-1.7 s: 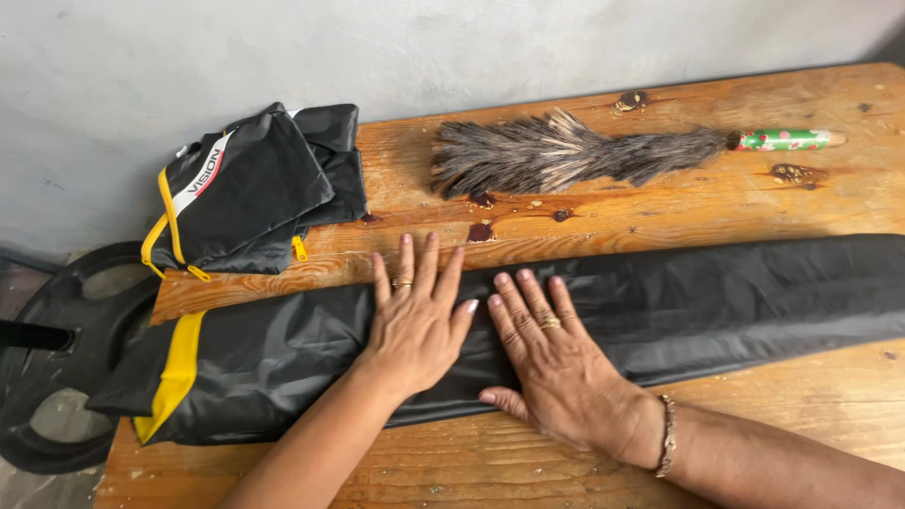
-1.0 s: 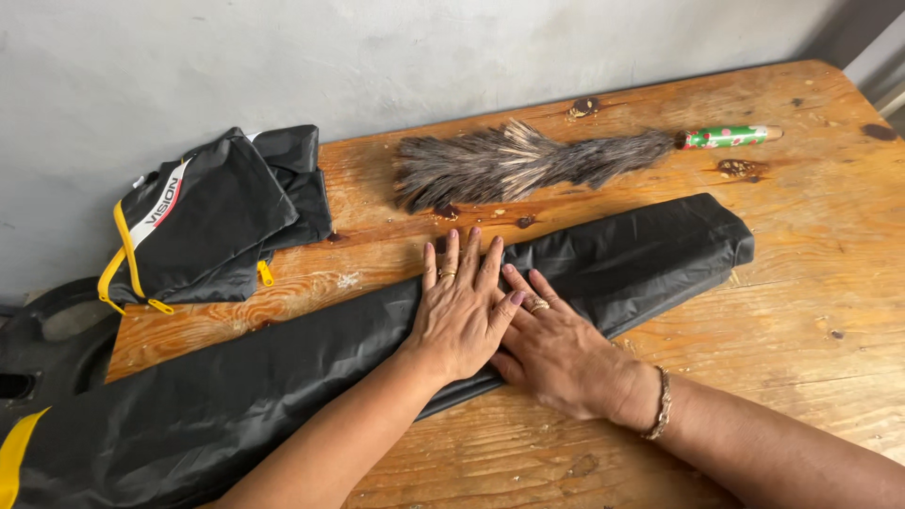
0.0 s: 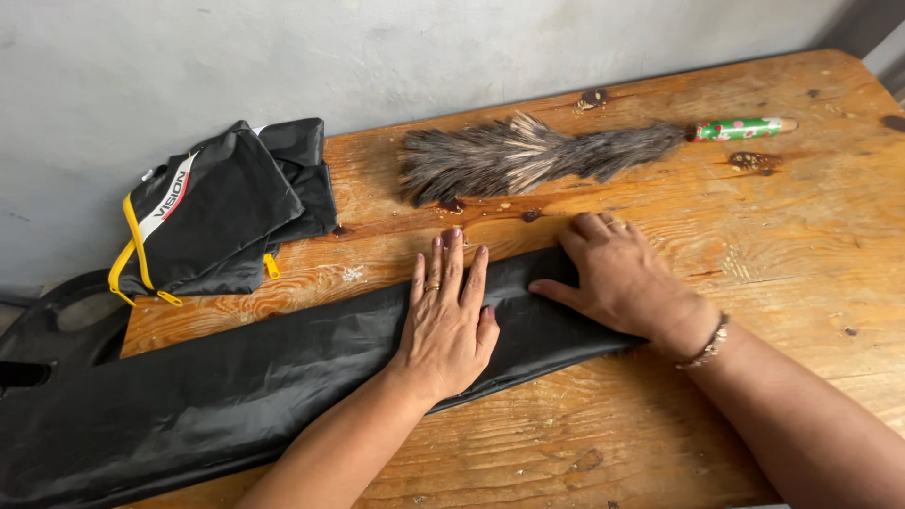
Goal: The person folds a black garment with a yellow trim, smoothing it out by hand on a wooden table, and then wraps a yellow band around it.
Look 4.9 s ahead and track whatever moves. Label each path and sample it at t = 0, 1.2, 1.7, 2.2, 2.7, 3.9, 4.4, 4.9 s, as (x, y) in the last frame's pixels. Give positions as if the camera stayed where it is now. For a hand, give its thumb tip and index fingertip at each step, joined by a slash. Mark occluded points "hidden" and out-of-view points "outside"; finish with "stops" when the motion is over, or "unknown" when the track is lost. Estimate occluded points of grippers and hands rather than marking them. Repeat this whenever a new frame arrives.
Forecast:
black garment with yellow trim: (311, 370) (325, 368) (309, 374) (323, 362) (350, 338) (291, 383) (277, 385) (280, 384)
left hand: (488, 312)/(484, 247) (554, 382)/(530, 278) (497, 338)/(437, 284) (553, 336)/(465, 248) (546, 331)/(523, 267) (535, 430)/(520, 430) (438, 279)/(394, 272) (423, 258)/(403, 257)
right hand: (535, 289)/(556, 238) (592, 224)/(601, 234) (519, 345)/(472, 311) (538, 264)/(551, 256) (505, 279)/(523, 256) (503, 348)/(457, 290) (537, 357)/(463, 278) (452, 366)/(444, 282)

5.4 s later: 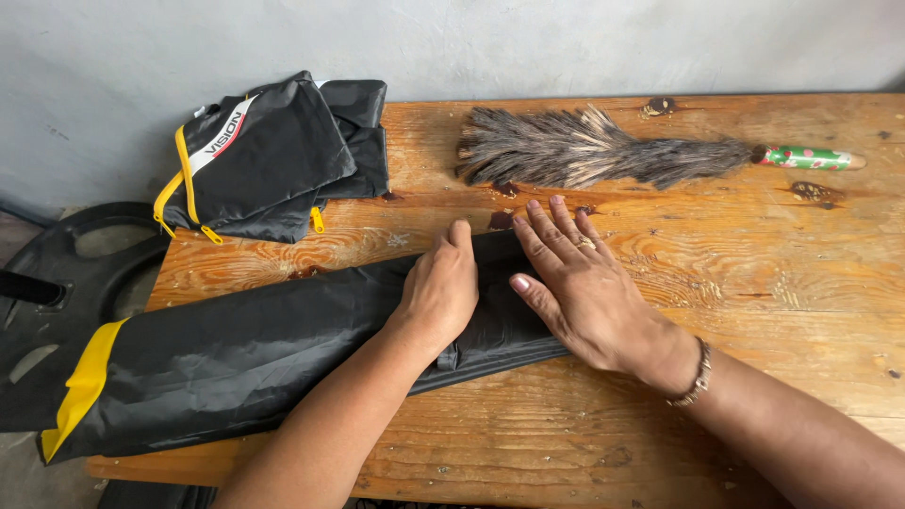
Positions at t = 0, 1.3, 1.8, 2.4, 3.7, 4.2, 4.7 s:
black garment with yellow trim: (325, 332) (332, 327) (338, 334) (365, 323) (445, 300) (436, 300) (449, 299)
left hand: (457, 260)/(464, 247) (460, 256)/(447, 247) (459, 263)/(446, 247) (534, 301)/(525, 239) (620, 293)/(601, 231) (614, 291)/(591, 230) (611, 297)/(593, 235)
right hand: (517, 286)/(515, 218) (505, 214)/(531, 242) (498, 236)/(537, 250) (524, 248)/(558, 244) (655, 246)/(696, 189) (652, 247)/(688, 185) (610, 281)/(623, 215)

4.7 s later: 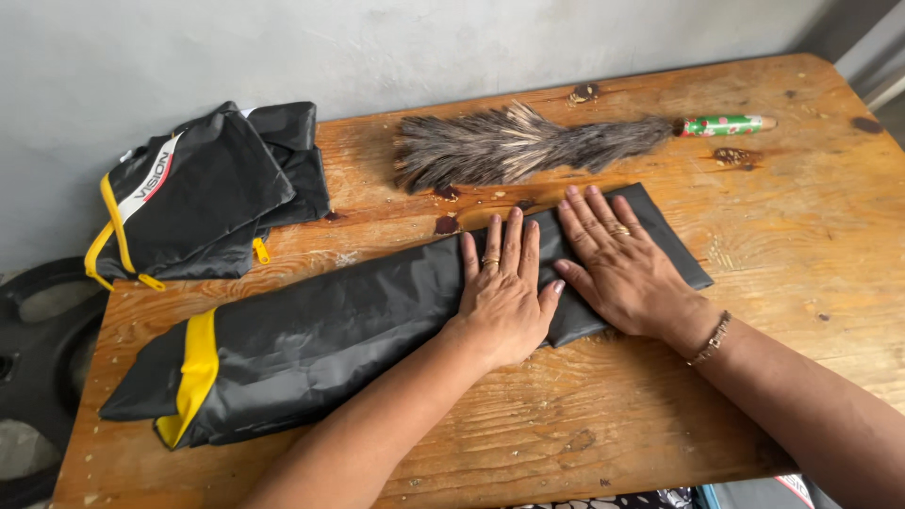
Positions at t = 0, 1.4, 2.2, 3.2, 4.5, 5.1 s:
black garment with yellow trim: (403, 311) (463, 280) (481, 273) (495, 276) (506, 275) (588, 278)
left hand: (557, 285)/(533, 228) (475, 338)/(507, 281) (437, 307)/(459, 300) (404, 287)/(413, 272) (437, 298)/(397, 257) (534, 345)/(515, 243)
right hand: (556, 270)/(559, 204) (516, 329)/(509, 286) (556, 306)/(534, 259) (552, 339)/(537, 290) (490, 377)/(472, 307) (484, 410)/(487, 355)

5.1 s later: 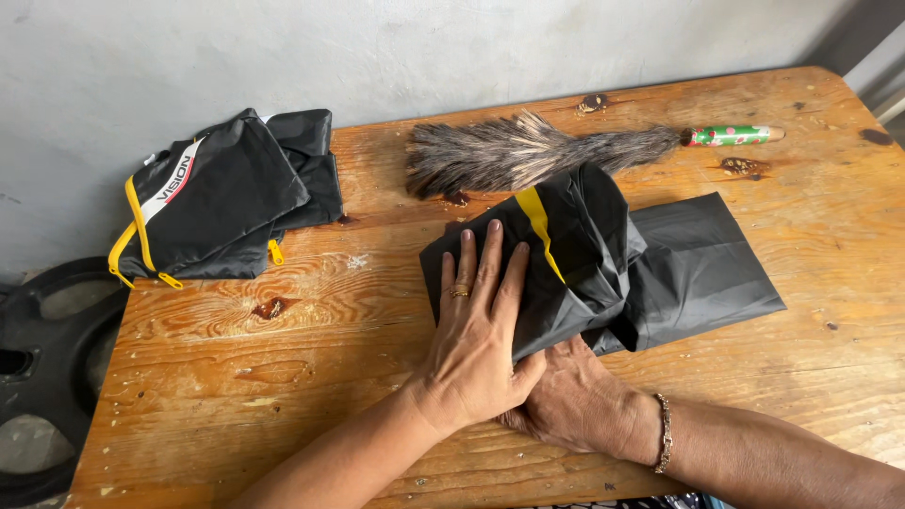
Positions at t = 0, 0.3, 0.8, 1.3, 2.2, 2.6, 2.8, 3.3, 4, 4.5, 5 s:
black garment with yellow trim: (594, 283) (586, 279) (584, 280) (578, 278) (578, 277) (597, 271) (606, 268) (588, 266) (587, 263) (579, 254) (567, 266)
left hand: (540, 348)/(522, 247) (511, 333)/(465, 253) (518, 328)/(484, 251) (538, 352)/(526, 260) (510, 322)/(469, 250) (529, 359)/(526, 263) (555, 358)/(529, 292) (577, 292)/(554, 241) (591, 309)/(567, 244) (586, 312)/(580, 242) (548, 273)/(534, 236)
right hand: (490, 412)/(493, 357) (530, 398)/(537, 394) (609, 256)/(610, 246) (579, 310)/(579, 290) (660, 300)/(613, 218) (724, 196)/(721, 155) (773, 177)/(760, 146) (608, 327)/(635, 193) (706, 268)/(672, 187) (608, 267)/(587, 220) (585, 306)/(556, 228)

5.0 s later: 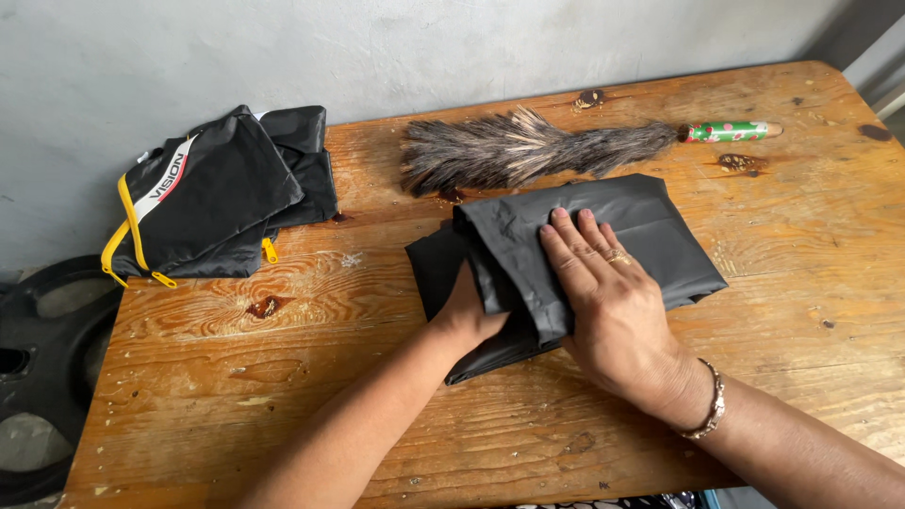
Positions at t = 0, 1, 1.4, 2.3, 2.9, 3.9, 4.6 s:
black garment with yellow trim: (559, 269) (577, 276) (544, 287) (535, 296) (540, 289) (527, 293) (562, 294)
left hand: (540, 276)/(527, 237) (486, 221)/(460, 207) (452, 227)/(449, 194) (457, 290)/(438, 260) (562, 332)/(522, 248) (553, 331)/(521, 251) (502, 289)/(426, 225)
right hand: (576, 309)/(547, 231) (507, 315)/(496, 265) (537, 289)/(540, 214) (546, 331)/(520, 245) (609, 223)/(604, 175) (556, 240)/(562, 180) (609, 252)/(634, 221)

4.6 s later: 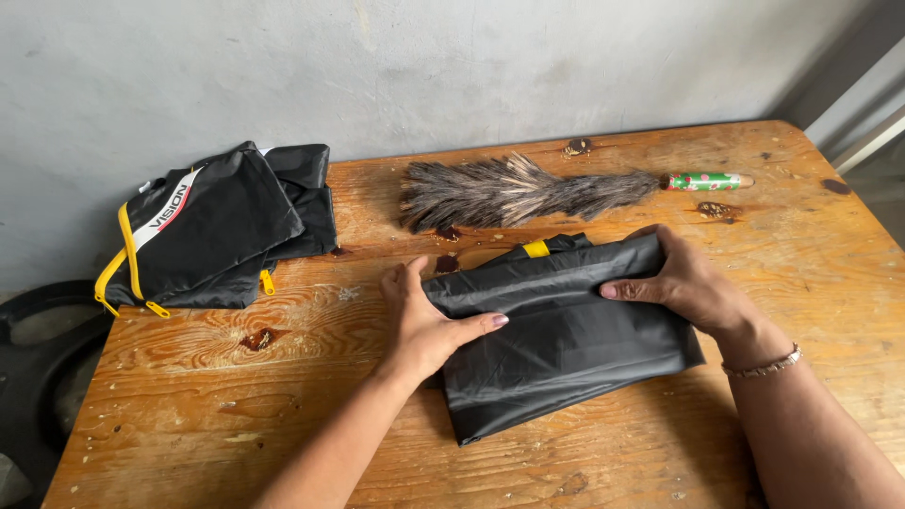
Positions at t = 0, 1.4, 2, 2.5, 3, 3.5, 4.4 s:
black garment with yellow trim: (559, 328) (537, 310) (567, 332) (540, 370) (576, 385) (575, 299) (557, 305)
left hand: (501, 322)/(428, 258) (475, 330)/(458, 296) (499, 355)/(482, 322) (487, 325)/(484, 291) (538, 292)/(526, 271) (526, 338)/(526, 284) (531, 311)/(441, 251)
right hand: (603, 289)/(626, 260) (588, 306)/(599, 291) (566, 353)/(588, 303) (582, 342)/(616, 307) (580, 343)/(585, 327) (607, 247)/(593, 257) (591, 276)/(617, 275)

